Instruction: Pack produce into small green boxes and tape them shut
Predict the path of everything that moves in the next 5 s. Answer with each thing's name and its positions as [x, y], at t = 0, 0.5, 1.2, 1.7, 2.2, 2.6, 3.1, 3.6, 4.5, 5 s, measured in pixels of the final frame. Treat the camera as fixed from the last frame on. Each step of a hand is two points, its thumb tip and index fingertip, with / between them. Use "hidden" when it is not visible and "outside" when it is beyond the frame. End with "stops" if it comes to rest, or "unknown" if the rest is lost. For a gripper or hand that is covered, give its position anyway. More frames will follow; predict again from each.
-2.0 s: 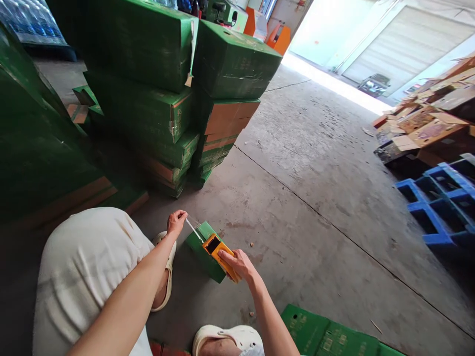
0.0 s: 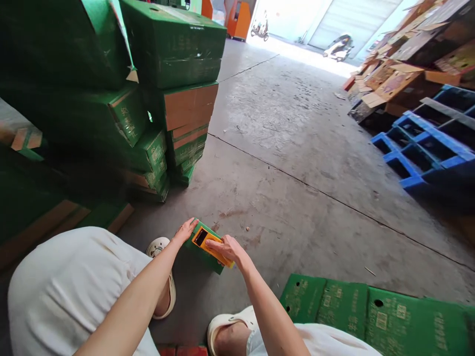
orange tape dispenser: [212, 245] [212, 246] [230, 264] [229, 261] [257, 280] [262, 284] [247, 274] [257, 269] [244, 269] [244, 270]
left hand: [197, 220]/[193, 217] [186, 253]/[203, 224] [189, 259]/[204, 224] [198, 265]/[218, 233] [198, 261]/[217, 235] [197, 261]/[217, 234] [207, 270]/[229, 245] [208, 268]/[229, 242] [210, 272]/[234, 253] [209, 273]/[228, 255]
right hand: [206, 242]/[217, 253] [205, 241]/[215, 252] [222, 262]/[234, 271] [219, 258]/[232, 267] [244, 280]/[261, 287] [247, 282]/[264, 290] [238, 274]/[249, 281] [248, 271]/[259, 276] [234, 269]/[244, 273] [232, 265]/[239, 265]

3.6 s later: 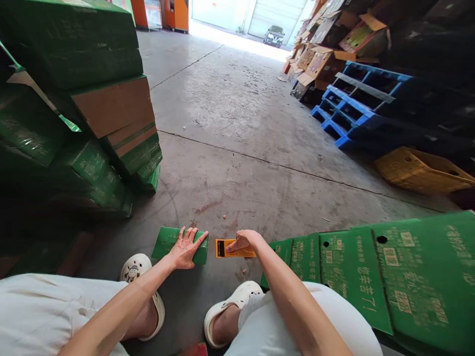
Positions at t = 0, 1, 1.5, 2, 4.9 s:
orange tape dispenser: [234, 248] [224, 252] [224, 253] [225, 255] [212, 261]
left hand: [191, 264]/[206, 232] [195, 267]/[213, 241] [194, 268]/[209, 245] [194, 268]/[208, 244] [179, 217]/[177, 222]
right hand: [226, 253]/[237, 253] [215, 256]/[225, 256] [213, 253]/[220, 251] [213, 255]/[218, 247] [208, 255]/[217, 269]

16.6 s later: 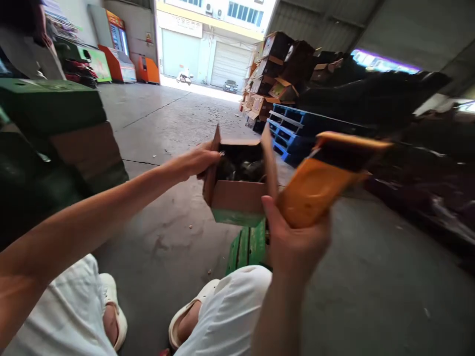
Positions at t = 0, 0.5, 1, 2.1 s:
orange tape dispenser: [323, 183] [207, 222] [192, 233] [192, 241]
small green box: hidden [169, 246] [161, 252] [162, 255]
right hand: [266, 193]/[298, 193] [196, 223]/[200, 231] [182, 240]/[187, 242] [181, 246]/[189, 248]

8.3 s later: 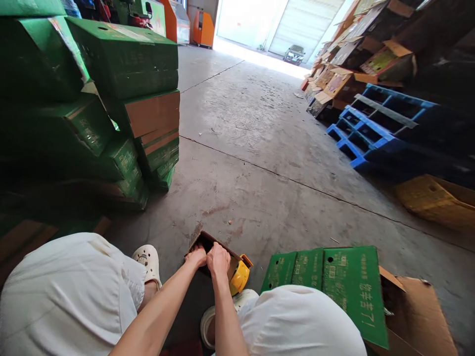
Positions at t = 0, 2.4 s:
left hand: [208, 257]/[202, 245] [185, 248]/[183, 241]
right hand: [212, 252]/[210, 246] [221, 263]/[224, 257]

